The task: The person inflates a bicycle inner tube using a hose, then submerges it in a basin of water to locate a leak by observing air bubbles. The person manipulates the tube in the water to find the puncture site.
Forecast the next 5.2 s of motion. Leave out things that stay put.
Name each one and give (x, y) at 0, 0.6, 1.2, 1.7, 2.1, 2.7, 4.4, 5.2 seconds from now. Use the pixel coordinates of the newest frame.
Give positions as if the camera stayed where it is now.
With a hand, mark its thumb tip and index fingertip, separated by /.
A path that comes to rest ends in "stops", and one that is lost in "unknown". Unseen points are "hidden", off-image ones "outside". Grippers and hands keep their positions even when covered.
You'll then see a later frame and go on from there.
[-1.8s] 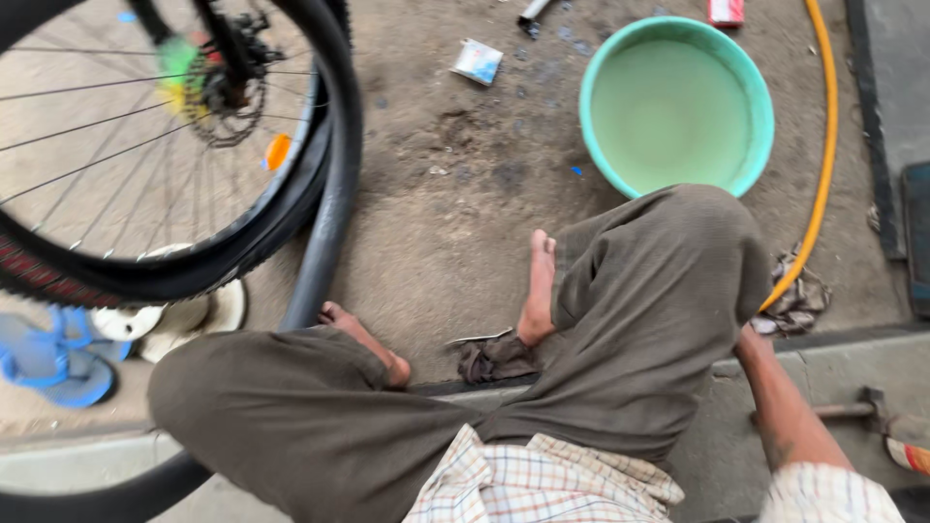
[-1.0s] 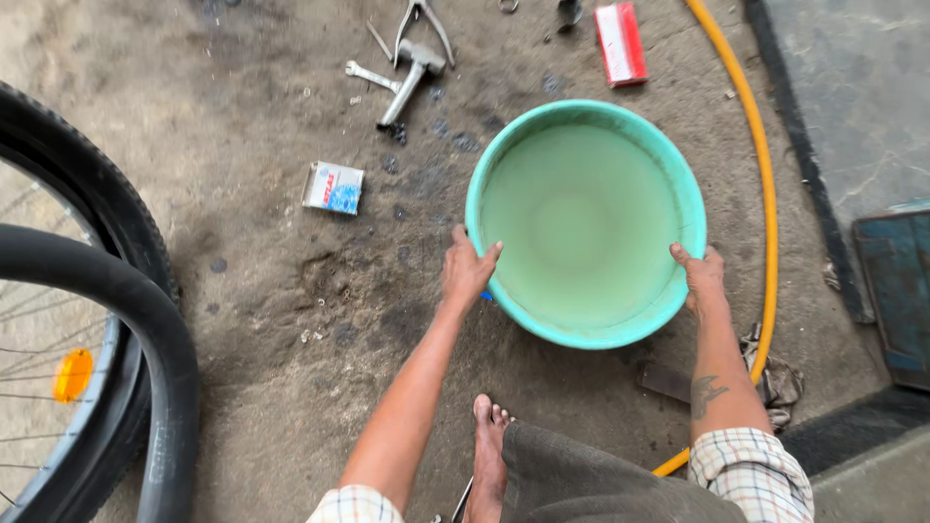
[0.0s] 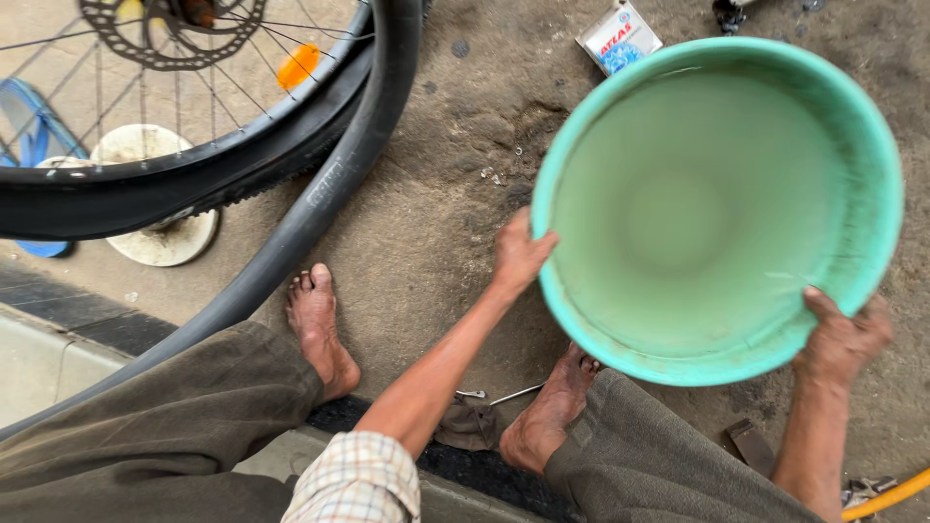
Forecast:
turquoise plastic basin: (716, 212) (516, 204) (497, 231) (506, 228) stops
black bicycle inner tube: (327, 196) (327, 196) (327, 196) (331, 235) (243, 270) (389, 353) (471, 297) (477, 282)
left hand: (552, 232)/(547, 217) (394, 269)/(386, 266) (356, 268)/(351, 259) (325, 276)/(285, 243) (203, 346)/(181, 294) (351, 446)/(337, 399) (461, 362)/(461, 305) (474, 355)/(468, 299)
right hand: (805, 290)/(823, 281) (623, 231)/(632, 222) (577, 301)/(587, 293) (620, 308)/(626, 302) (666, 299)/(676, 291) (735, 183)/(756, 162) (502, 175)/(530, 131) (505, 173)/(531, 141)

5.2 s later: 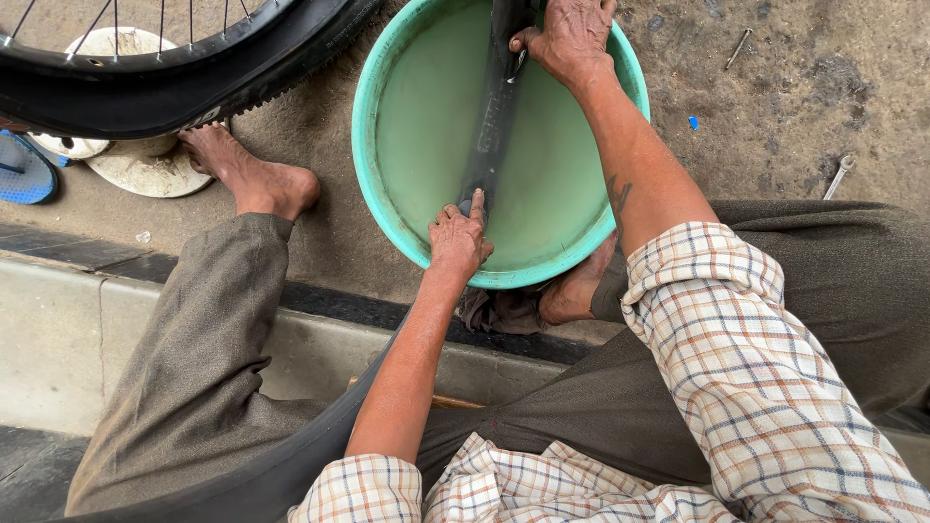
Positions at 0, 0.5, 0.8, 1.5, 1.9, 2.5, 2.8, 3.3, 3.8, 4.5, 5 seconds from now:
black bicycle inner tube: (478, 182) (480, 179) (486, 177) (486, 178) (499, 193) (497, 183) (491, 186) (492, 184) (493, 180) (495, 186) (478, 181)
left hand: (484, 248)/(476, 192) (486, 249)/(476, 192) (484, 251)/(480, 192) (487, 247)/(483, 186) (472, 253)/(491, 196) (478, 254)/(483, 194) (480, 256)/(477, 197) (486, 255)/(478, 198) (485, 253)/(478, 196) (475, 245)/(489, 188) (439, 231)/(461, 183)
right hand: (517, 43)/(544, 4) (517, 46)/outside (518, 45)/outside (524, 167)/(495, 117) (591, 84)/(585, 33) (581, 85)/(572, 39) (571, 89)/(564, 43) (577, 90)/(574, 50) (572, 85)/(564, 44) (539, 178)/(510, 131) (587, 94)/(563, 34)

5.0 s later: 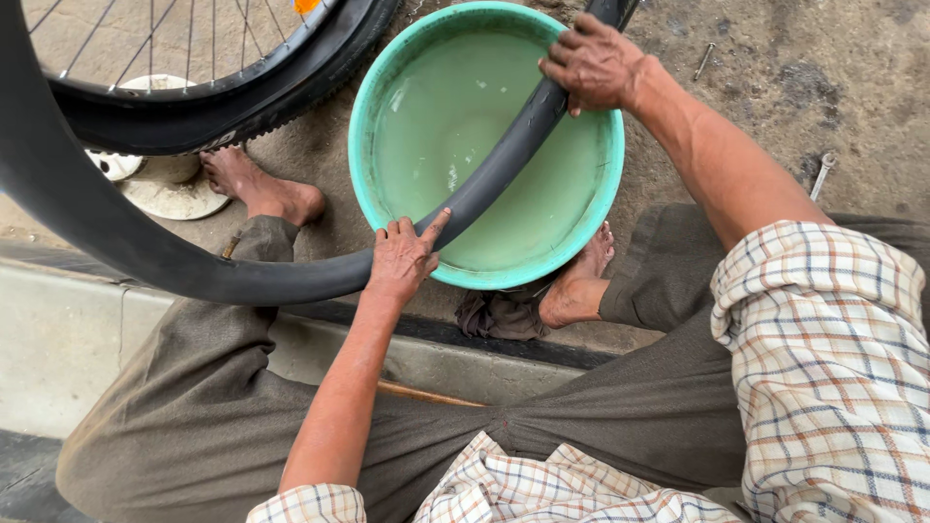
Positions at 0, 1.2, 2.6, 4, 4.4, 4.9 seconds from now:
black bicycle inner tube: (465, 206) (446, 189) (442, 186) (455, 196) (461, 189) (459, 178)
left hand: (430, 254)/(450, 207) (434, 253)/(436, 205) (425, 247)/(437, 204) (408, 233)/(425, 191) (397, 223)/(424, 195) (396, 218)/(422, 187)
right hand: (573, 119)/(547, 62) (540, 110)/(530, 68) (535, 104)/(523, 67) (549, 164)/(534, 115) (568, 145)/(556, 95) (564, 131)/(561, 89)

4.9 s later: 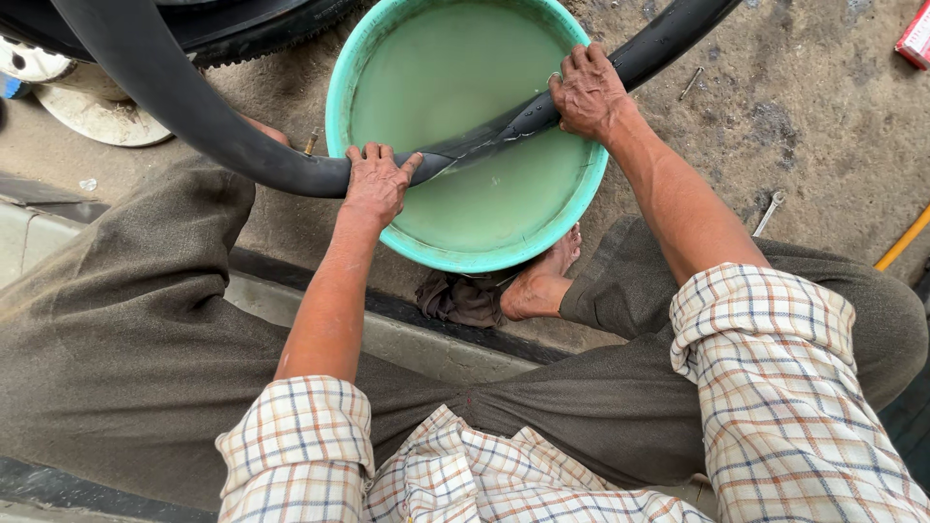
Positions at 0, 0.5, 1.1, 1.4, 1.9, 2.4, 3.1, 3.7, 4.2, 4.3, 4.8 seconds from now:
black bicycle inner tube: (458, 151) (455, 148) (453, 148) (453, 150) (456, 163) (438, 175) (467, 146) stops
left hand: (388, 181)/(419, 154) (394, 188)/(420, 152) (395, 186)/(421, 151) (397, 189)/(421, 151) (401, 178)/(435, 153) (339, 170)/(334, 133) (351, 147)/(346, 111) (360, 151)/(347, 127) (362, 138)/(353, 135) (364, 139)/(354, 135) (363, 141)/(363, 121)
right hand: (568, 123)/(572, 80) (570, 109)/(577, 89) (570, 106)/(577, 84) (569, 116)/(573, 78) (521, 168)/(525, 125) (520, 183)/(513, 136) (568, 162)/(567, 113) (558, 157)/(571, 119) (565, 160)/(576, 130) (564, 160)/(575, 131) (561, 157)/(570, 136)

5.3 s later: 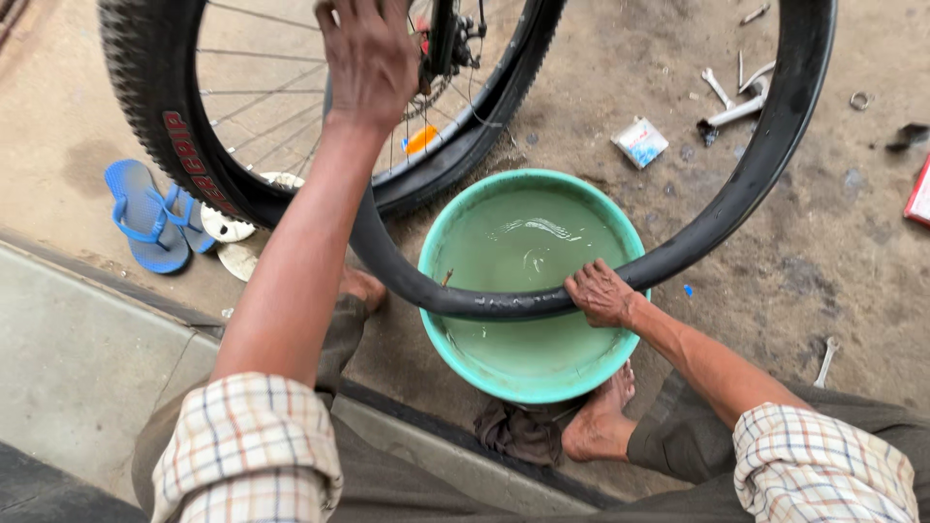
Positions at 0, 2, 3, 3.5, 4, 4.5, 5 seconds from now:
black bicycle inner tube: (501, 305) (375, 167) (510, 319) (516, 336) (523, 330) (530, 302) (534, 301)
left hand: (408, 49)/(399, 4) (352, 39)/(345, 8) unknown
right hand: (592, 306)/(579, 284) (443, 82)/(449, 60) (619, 163)/(616, 149) (612, 171)/(602, 151) (612, 229)/(591, 179) (593, 217)/(592, 193) unknown

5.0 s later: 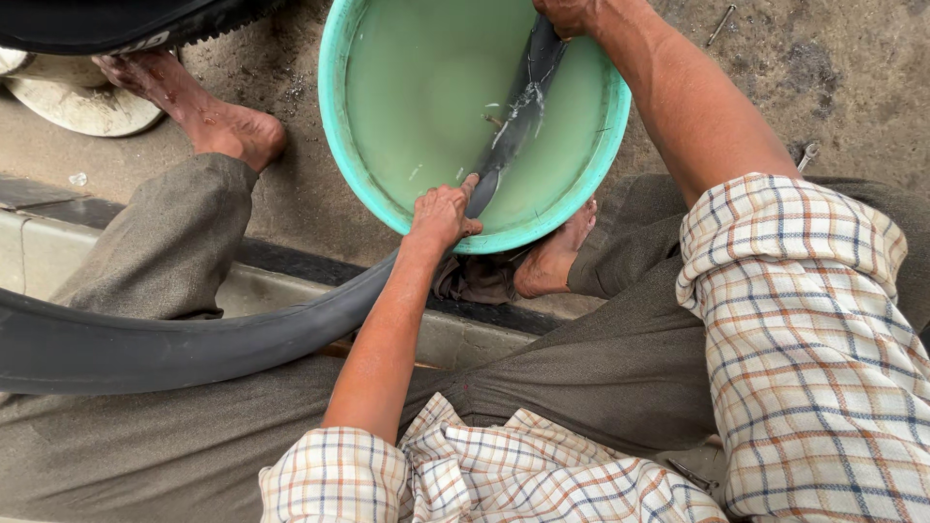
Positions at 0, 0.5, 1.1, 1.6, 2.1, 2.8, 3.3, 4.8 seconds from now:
black bicycle inner tube: (498, 157) (498, 155) (498, 152) (495, 152) (496, 150) (485, 149) (470, 148) (468, 145)
left hand: (475, 232)/(473, 173) (476, 231)/(473, 176) (478, 230)/(472, 174) (474, 229)/(471, 174) (475, 227)/(475, 165) (448, 211)/(465, 156) (425, 203)/(448, 158) (438, 207)/(452, 158)

